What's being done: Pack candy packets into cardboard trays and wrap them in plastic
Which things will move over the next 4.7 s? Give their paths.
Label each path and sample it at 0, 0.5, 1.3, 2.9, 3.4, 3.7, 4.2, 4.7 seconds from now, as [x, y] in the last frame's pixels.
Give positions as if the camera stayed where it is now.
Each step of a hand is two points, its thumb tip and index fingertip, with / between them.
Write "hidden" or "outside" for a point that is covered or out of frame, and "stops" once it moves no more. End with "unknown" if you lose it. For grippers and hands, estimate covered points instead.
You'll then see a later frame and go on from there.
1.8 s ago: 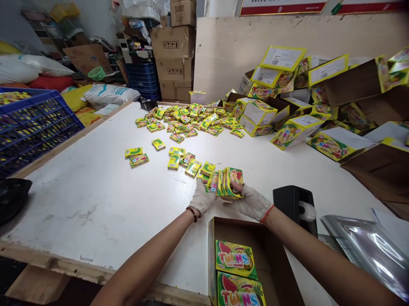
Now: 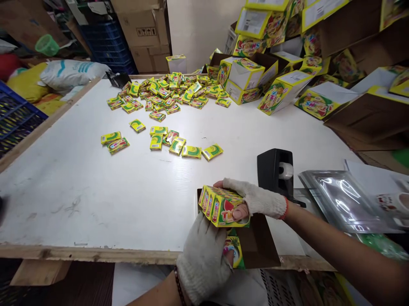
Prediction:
stack of candy packets: [224, 207] [213, 204] [212, 199] stops
small stack of candy packets: [212, 152] [212, 152] [212, 152] [200, 153] [210, 155] [249, 213] [251, 232] [240, 244]
yellow-green candy packet: [178, 146] [178, 146] [178, 146] [178, 146] [175, 147] [198, 191] [205, 207] [206, 206]
left hand: [234, 251]/[234, 226] [232, 255]/[227, 223] [197, 197]/[194, 183] [193, 145]/[195, 150] [175, 150]/[174, 148] [183, 192]/[198, 185] [200, 216]/[206, 200] [202, 214]/[207, 198]
right hand: [235, 217]/[214, 189] [211, 203]/[209, 196] [223, 203]/[220, 189] [198, 158]/[200, 150] [210, 158]/[215, 155] [259, 222]/[243, 205] [253, 234]/[248, 229] [246, 250]/[240, 244]

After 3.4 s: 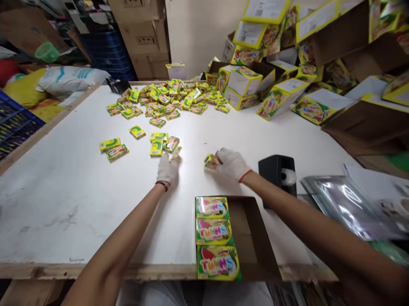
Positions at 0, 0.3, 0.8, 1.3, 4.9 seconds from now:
small stack of candy packets: [212, 162] [258, 225] [260, 245] [247, 256] [243, 256]
yellow-green candy packet: [176, 153] [204, 203] [212, 221] [214, 219] [234, 220]
left hand: [176, 156]/[174, 155] [187, 203]/[202, 195] [206, 229]/[210, 211] [207, 227]/[211, 208] [225, 226]/[228, 212]
right hand: [212, 165]/[217, 162] [268, 234]/[249, 215] [260, 246]/[254, 240] [252, 262]/[246, 256] [248, 252]/[240, 240]

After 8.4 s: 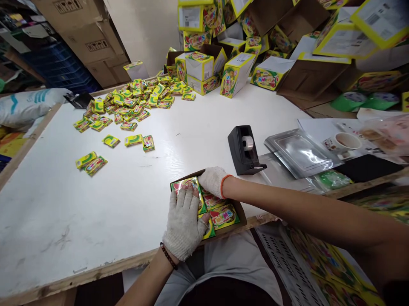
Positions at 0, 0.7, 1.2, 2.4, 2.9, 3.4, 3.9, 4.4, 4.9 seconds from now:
yellow-green candy packet: [148, 143] [148, 143] [148, 143] [159, 170] [211, 180] [206, 186] [207, 185] hidden hidden
yellow-green candy packet: [134, 140] [134, 140] [134, 140] [134, 140] [134, 140] [134, 140] [153, 152] [205, 163] hidden
left hand: [204, 211]/[197, 191] [204, 212]/[197, 190] [204, 214]/[200, 192] [164, 179]/[140, 159] [212, 209]/[200, 184] [177, 203]/[176, 185] [149, 158]/[153, 149] [195, 177]/[202, 172] [210, 211]/[195, 186]
right hand: [205, 187]/[205, 185] [208, 186]/[203, 182] [211, 193]/[199, 187] [192, 183]/[189, 175] [220, 182]/[210, 181] [216, 198]/[208, 195] [212, 190]/[206, 189] [206, 167]/[199, 161] unknown

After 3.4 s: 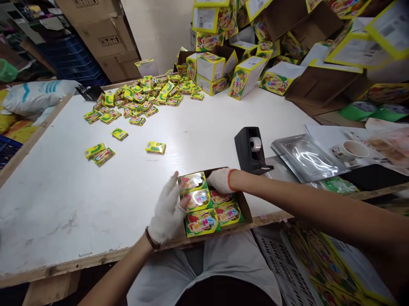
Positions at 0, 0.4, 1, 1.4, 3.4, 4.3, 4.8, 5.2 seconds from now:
yellow-green candy packet: [155, 147] [161, 146] [217, 160] hidden hidden [218, 181] [218, 181] hidden
yellow-green candy packet: [104, 156] [104, 156] [104, 156] [104, 156] [152, 176] [217, 198] [218, 198] [223, 198]
yellow-green candy packet: [95, 150] [95, 150] [95, 150] [95, 150] [155, 180] [157, 178] [158, 175] [214, 182]
left hand: [185, 197]/[186, 180] [158, 153]/[161, 145] [208, 171]/[213, 169] [216, 208]/[203, 182] [166, 174]/[152, 171] [204, 226]/[200, 198] [164, 179]/[155, 165] [192, 174]/[202, 177]
right hand: [222, 196]/[214, 193] [218, 188]/[212, 187] [218, 164]/[210, 158] unknown

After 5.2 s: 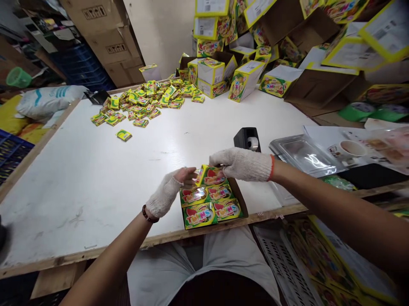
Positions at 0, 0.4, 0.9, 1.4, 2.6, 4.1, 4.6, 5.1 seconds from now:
yellow-green candy packet: [210, 176] [216, 184] hidden hidden hidden hidden hidden hidden
yellow-green candy packet: [141, 122] [141, 122] [145, 121] [162, 147] hidden [210, 177] [214, 178] hidden
left hand: [189, 168]/[199, 173] [154, 159]/[156, 159] [151, 123]/[145, 122] [166, 161]/[166, 155] [208, 200]/[200, 178] [211, 201]/[199, 178] [209, 199]/[199, 178] [225, 188]/[226, 178]
right hand: [219, 175]/[212, 176] [225, 190]/[219, 189] unknown

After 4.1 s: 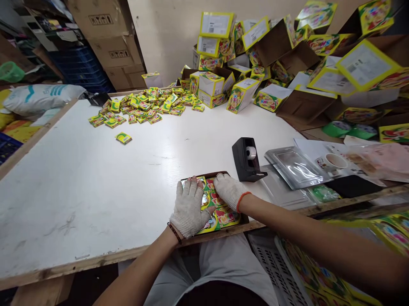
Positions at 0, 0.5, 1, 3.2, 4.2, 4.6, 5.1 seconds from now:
yellow-green candy packet: [123, 138] [123, 138] [123, 138] [123, 138] [141, 179] [146, 210] [162, 217]
handful of candy packets: hidden hidden hidden [169, 132] [175, 157] [179, 172] [179, 172]
left hand: [213, 206]/[201, 183] [211, 204]/[201, 184] [225, 194]/[226, 184] unknown
right hand: [220, 186]/[217, 182] [228, 175]/[219, 171] [232, 188]/[224, 182] [152, 135]/[152, 131] unknown

